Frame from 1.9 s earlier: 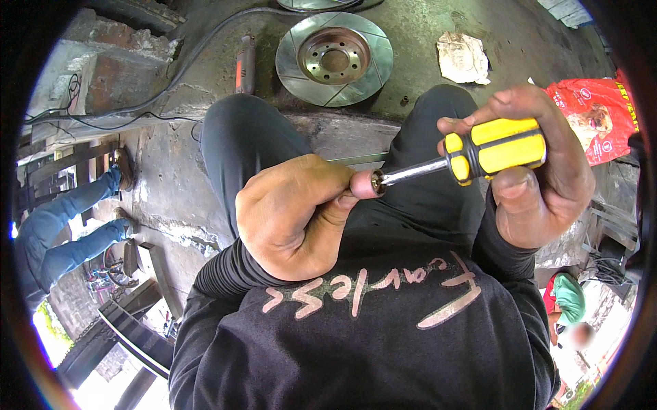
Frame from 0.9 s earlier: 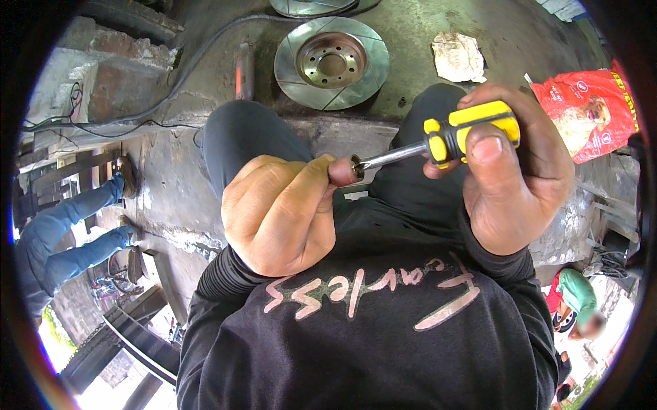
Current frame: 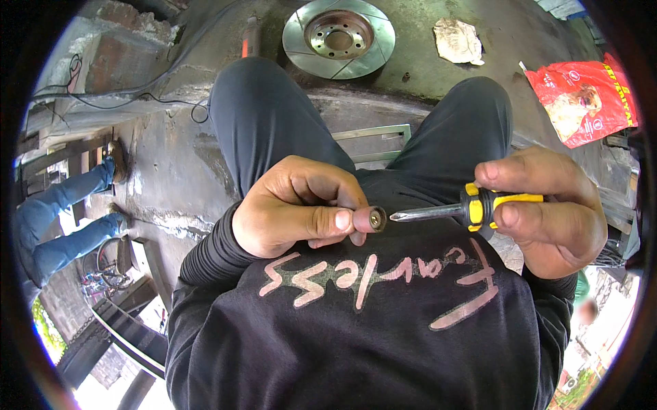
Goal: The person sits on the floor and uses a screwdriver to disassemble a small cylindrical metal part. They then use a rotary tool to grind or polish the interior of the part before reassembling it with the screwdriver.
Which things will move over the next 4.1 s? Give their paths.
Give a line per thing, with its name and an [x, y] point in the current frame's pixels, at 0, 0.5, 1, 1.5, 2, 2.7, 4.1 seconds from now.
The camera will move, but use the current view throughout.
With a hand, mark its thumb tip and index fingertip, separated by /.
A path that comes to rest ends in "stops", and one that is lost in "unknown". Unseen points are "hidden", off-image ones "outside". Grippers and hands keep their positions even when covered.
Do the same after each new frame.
yellow and black stubby screwdriver: [474, 209] [464, 221] [465, 230] [458, 237] [464, 242] [448, 237] [434, 189]
pink sanding drum bit on a metal shank: [369, 219] [379, 232] [392, 231] [390, 234] [393, 236] [389, 232] [359, 191]
left hand: [360, 218]/[350, 231] [365, 231]/[379, 235] [393, 230]/[380, 240] [384, 232]/[391, 239] [386, 235]/[392, 243] [385, 229]/[390, 234] [358, 188]/[349, 191]
right hand: [492, 219]/[500, 214] [484, 235]/[496, 229] [486, 232]/[503, 239] [481, 244]/[501, 247] [474, 245]/[507, 249] [470, 240]/[488, 241] [465, 210]/[465, 180]

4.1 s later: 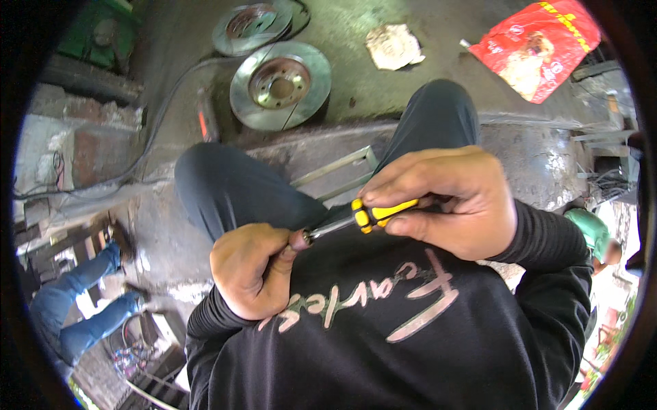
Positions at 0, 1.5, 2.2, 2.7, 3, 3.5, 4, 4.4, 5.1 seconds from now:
yellow and black stubby screwdriver: [370, 215] [401, 75] [384, 87] [350, 59] [356, 66] [340, 63] stops
pink sanding drum bit on a metal shank: [301, 239] [379, 47] [343, 42] [270, 74] [252, 84] [260, 86] [281, 87] stops
left hand: [299, 237]/[292, 242] [379, 43]/[380, 45] [343, 48]/[342, 51] [269, 83]/[264, 83] [245, 94]/[246, 96] [252, 96]/[255, 97] [271, 98]/[267, 95] stops
right hand: [391, 230]/[379, 205] [412, 79]/[394, 73] [390, 99]/[378, 87] [359, 68]/[355, 58] [362, 72]/[368, 65] [312, 52]/[309, 39] [291, 94]/[274, 79] [292, 93]/[277, 78] [286, 95]/[274, 80]

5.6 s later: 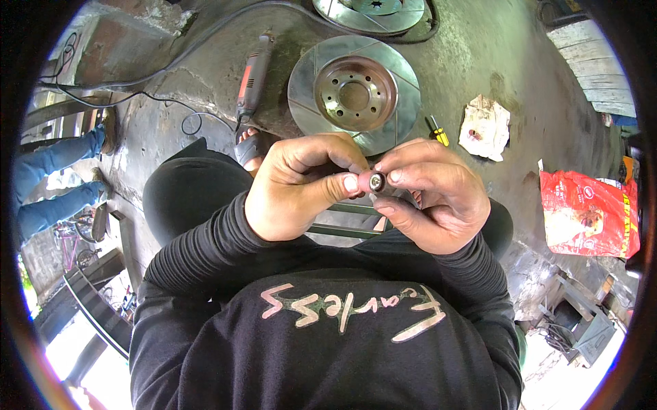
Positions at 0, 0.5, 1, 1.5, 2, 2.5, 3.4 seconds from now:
yellow and black stubby screwdriver: [438, 133] [438, 133] [438, 133] [438, 133] [437, 128] [449, 108] [437, 143]
pink sanding drum bit on a metal shank: [370, 181] [374, 185] [380, 180] [380, 182] [366, 167] [358, 156] [369, 193]
left hand: [364, 184]/[368, 179] [367, 189]/[370, 181] [364, 187]/[366, 179] [365, 187]/[372, 184] [357, 181]/[356, 169] [361, 187]/[343, 146] [378, 214]/[376, 194]
right hand: [381, 201]/[394, 174] [382, 196]/[392, 185] [381, 198]/[383, 151] [367, 213]/[375, 165] [437, 134]/[448, 121] [463, 111]/[451, 86] [444, 166]/[459, 64]

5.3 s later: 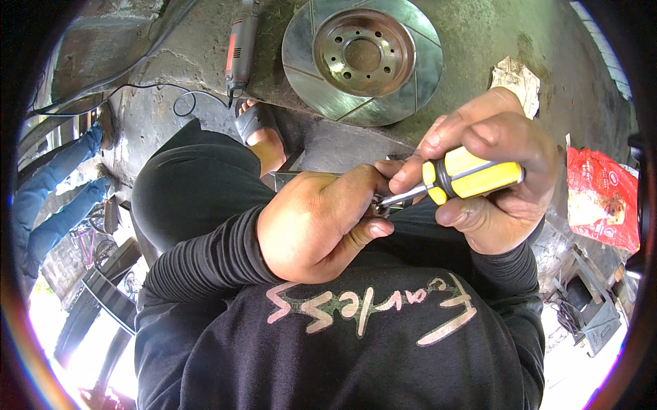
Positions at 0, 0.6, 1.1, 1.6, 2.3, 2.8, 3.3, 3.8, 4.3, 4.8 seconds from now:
yellow and black stubby screwdriver: [457, 178] [454, 168] [456, 165] [462, 163] [460, 90] [481, 111] [470, 112] [469, 119] [467, 142] [464, 135]
pink sanding drum bit on a metal shank: [377, 206] [375, 192] [374, 190] [372, 184] [366, 133] [381, 144] [375, 144] [379, 149] [378, 167] [370, 151]
left hand: [393, 234]/[389, 166] [388, 214]/[388, 168] [385, 210]/[386, 165] [380, 195]/[375, 164] [378, 159]/[359, 150] [375, 145]/[361, 174] [366, 152]/[368, 165] [364, 162]/[361, 176] [366, 176]/[367, 191] [365, 156]/[362, 162]
right hand: [434, 187]/[477, 74] [426, 178]/[476, 70] [424, 172]/[479, 70] [426, 172]/[486, 76] [505, 110]/[483, 21] [512, 142]/[509, 26] [486, 138]/[496, 30] [472, 149]/[496, 52] [444, 173]/[484, 94] [440, 161]/[497, 81]

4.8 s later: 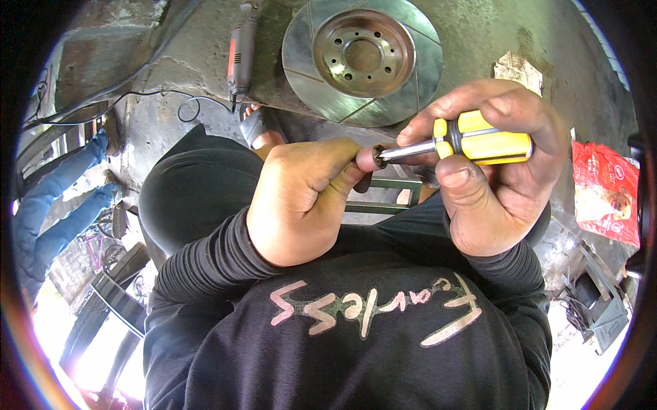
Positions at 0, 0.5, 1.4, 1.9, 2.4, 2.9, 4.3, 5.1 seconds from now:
yellow and black stubby screwdriver: [464, 140] [472, 98] [513, 86] stops
pink sanding drum bit on a metal shank: [371, 159] [376, 137] [92, 125] [73, 151] [93, 130] [217, 62] [261, 54] [261, 35]
grey and red corded rotary tool: [241, 53] [241, 53] [241, 53] [170, 72] [43, 265] [273, 262] [316, 162] [328, 157]
left hand: [366, 165]/[363, 170] [364, 148]/[367, 146] [98, 146]/[98, 128] [83, 150]/[77, 149] [111, 142]/[95, 139] [224, 79]/[218, 30] [270, 70]/[266, 24] [273, 68]/[261, 6]
right hand: [437, 170]/[494, 84] [464, 103]/[487, 41] [399, 16]/[410, 2] [243, 49]/[282, 20] [252, 141]/[262, 63] [341, 204]/[342, 124] [342, 197]/[340, 117] [343, 191]/[347, 108]

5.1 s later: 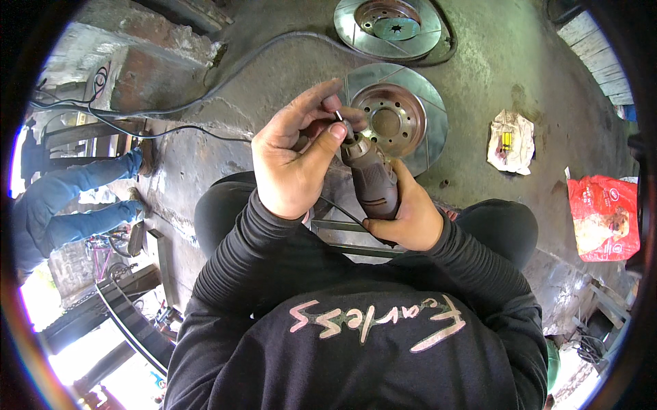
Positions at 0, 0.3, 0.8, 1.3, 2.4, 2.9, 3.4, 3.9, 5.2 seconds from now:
left hand: [338, 128]/[333, 86] [340, 127]/[335, 87] [345, 128]/[340, 89] [342, 127]/[338, 89] [343, 127]/[333, 83] [345, 130]/[339, 85] [347, 131]/[339, 85] [337, 130]/[335, 88] [333, 126]/[311, 78]

